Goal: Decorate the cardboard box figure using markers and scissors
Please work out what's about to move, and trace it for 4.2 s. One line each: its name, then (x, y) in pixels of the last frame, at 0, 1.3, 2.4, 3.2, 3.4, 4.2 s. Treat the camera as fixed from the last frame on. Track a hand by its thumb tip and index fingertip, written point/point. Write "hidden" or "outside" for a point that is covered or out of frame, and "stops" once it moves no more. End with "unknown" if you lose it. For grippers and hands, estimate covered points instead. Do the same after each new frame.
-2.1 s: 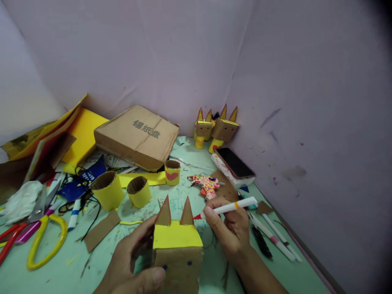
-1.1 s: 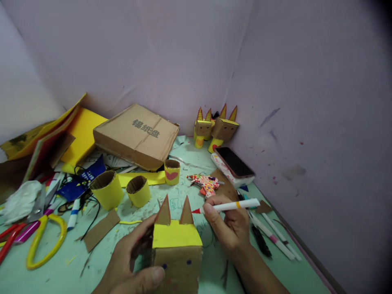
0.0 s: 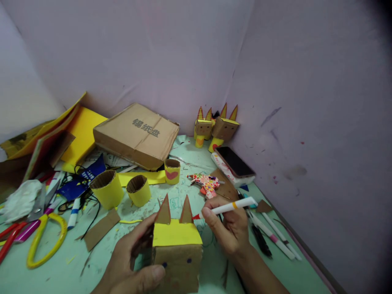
cardboard box head with yellow top and pointed ears: (178, 252) (178, 253) (174, 246) (166, 227) stops
white marker with orange band and red tip: (227, 208) (229, 211) (244, 209) (199, 217) (204, 215) (203, 215)
left hand: (163, 262)/(164, 210) (163, 264)/(165, 210) (158, 265)/(164, 209) (152, 255)/(149, 197) (154, 249)/(153, 196) (157, 255)/(172, 208)
right hand: (206, 209)/(204, 219) (209, 210)/(206, 221) (215, 196)/(214, 192) (185, 259)/(186, 192) (181, 243)/(186, 194) (178, 238)/(188, 199)

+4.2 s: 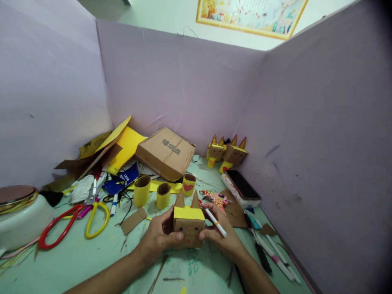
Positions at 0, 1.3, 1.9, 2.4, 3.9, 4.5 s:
cardboard box head with yellow top and pointed ears: (189, 225) (192, 225) (197, 235) (198, 237) stops
white marker with orange band and red tip: (214, 221) (221, 221) (246, 218) (244, 218) (244, 219) (239, 217)
left hand: (185, 235)/(192, 211) (185, 233)/(192, 207) (191, 245)/(187, 210) (191, 251)/(184, 208) (193, 253)/(186, 210) (194, 255)/(187, 209)
right hand: (195, 234)/(202, 208) (207, 236)/(207, 210) (230, 206)/(222, 207) (226, 208)/(223, 212) (225, 208)/(222, 207) (221, 208)/(217, 209)

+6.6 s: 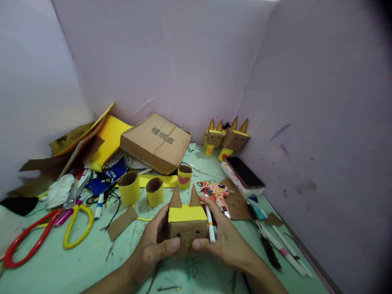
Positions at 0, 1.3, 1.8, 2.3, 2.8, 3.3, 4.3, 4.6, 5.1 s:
cardboard box head with yellow top and pointed ears: (187, 227) (194, 246) (196, 250) stops
white marker with orange band and red tip: (209, 221) (244, 212) (230, 217) (228, 217) stops
left hand: (180, 238)/(184, 199) (182, 250)/(185, 208) (185, 255)/(187, 209) stops
right hand: (190, 243)/(195, 197) (237, 200)/(216, 198) (214, 205)/(203, 214) (212, 206)/(201, 214) (213, 205)/(201, 213) (213, 206)/(203, 222) (212, 205)/(203, 220) (211, 204)/(203, 225) (212, 206)/(204, 227)

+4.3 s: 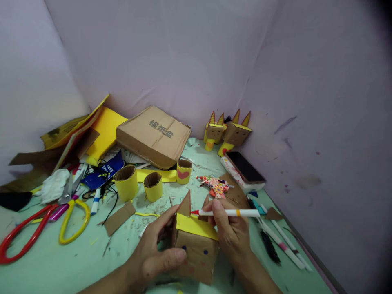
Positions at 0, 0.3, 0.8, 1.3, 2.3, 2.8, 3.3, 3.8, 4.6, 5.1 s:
cardboard box head with yellow top and pointed ears: (195, 246) (195, 246) (195, 246) (196, 247) (196, 247) (193, 237) (193, 238) (196, 240) (190, 229) (178, 219)
white marker with orange band and red tip: (227, 213) (226, 213) (227, 214) (231, 213) (231, 213) (257, 209) (248, 210) (246, 210) (258, 208) (260, 218)
left hand: (184, 252)/(185, 204) (183, 252)/(186, 204) (184, 252)/(185, 203) (185, 253)/(189, 205) (185, 256)/(188, 206) (182, 245)/(180, 200) (183, 245)/(180, 201) (186, 251)/(181, 203) (181, 240)/(176, 197) (173, 224)/(162, 191)
right hand: (213, 201)/(202, 216) (211, 200)/(203, 220) (212, 202)/(203, 222) (214, 201)/(203, 210) (214, 202)/(203, 209) (242, 191)/(226, 204) (229, 196)/(217, 199) (228, 197)/(216, 201) (241, 188)/(227, 187) unknown

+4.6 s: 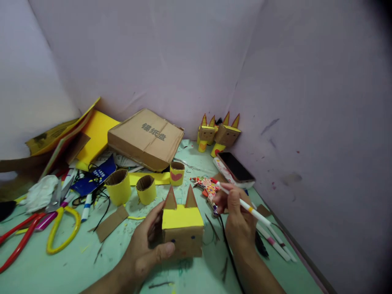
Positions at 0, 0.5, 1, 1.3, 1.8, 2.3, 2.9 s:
cardboard box head with yellow top and pointed ears: (183, 229) (171, 220) (172, 219) (178, 220) (178, 219) (175, 219) (173, 219)
white marker with orange band and red tip: (243, 204) (244, 214) (246, 225) (206, 226) (210, 228) stops
left hand: (173, 240)/(169, 199) (166, 225)/(156, 194) (170, 228)/(158, 197) (173, 232)/(162, 196) (172, 227)/(165, 192) (165, 220)/(159, 194) (173, 232)/(159, 199)

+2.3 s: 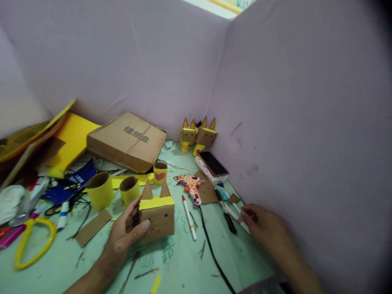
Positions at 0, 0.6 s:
left hand: (147, 215)/(141, 194) (155, 227)/(142, 199)
right hand: (243, 211)/(239, 213) (193, 224)/(194, 222)

